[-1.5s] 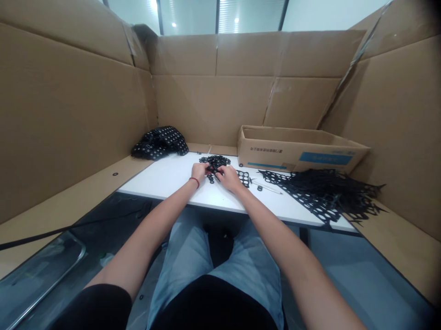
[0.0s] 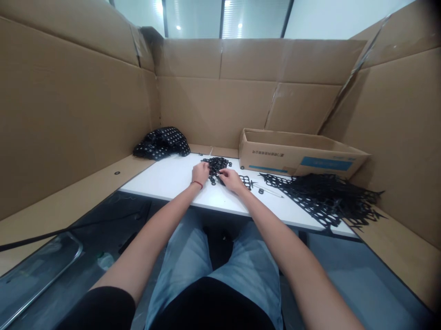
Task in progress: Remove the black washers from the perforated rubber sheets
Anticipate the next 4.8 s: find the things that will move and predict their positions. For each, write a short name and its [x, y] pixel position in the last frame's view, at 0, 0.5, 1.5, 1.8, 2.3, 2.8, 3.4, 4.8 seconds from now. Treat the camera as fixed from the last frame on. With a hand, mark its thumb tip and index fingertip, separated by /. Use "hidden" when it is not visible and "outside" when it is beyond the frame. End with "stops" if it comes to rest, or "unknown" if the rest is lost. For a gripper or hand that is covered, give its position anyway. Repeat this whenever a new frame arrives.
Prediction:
black perforated rubber sheet: [242, 182] [237, 181] [228, 182] [229, 186] [226, 186] [223, 179] [220, 177] [225, 185]
left hand: [212, 168]/[209, 164] [221, 179]/[222, 174] [221, 175]/[221, 175] [222, 176]/[220, 172] [208, 166]/[205, 163] [221, 166]/[221, 164] [227, 160]/[228, 161] [227, 168]/[225, 165]

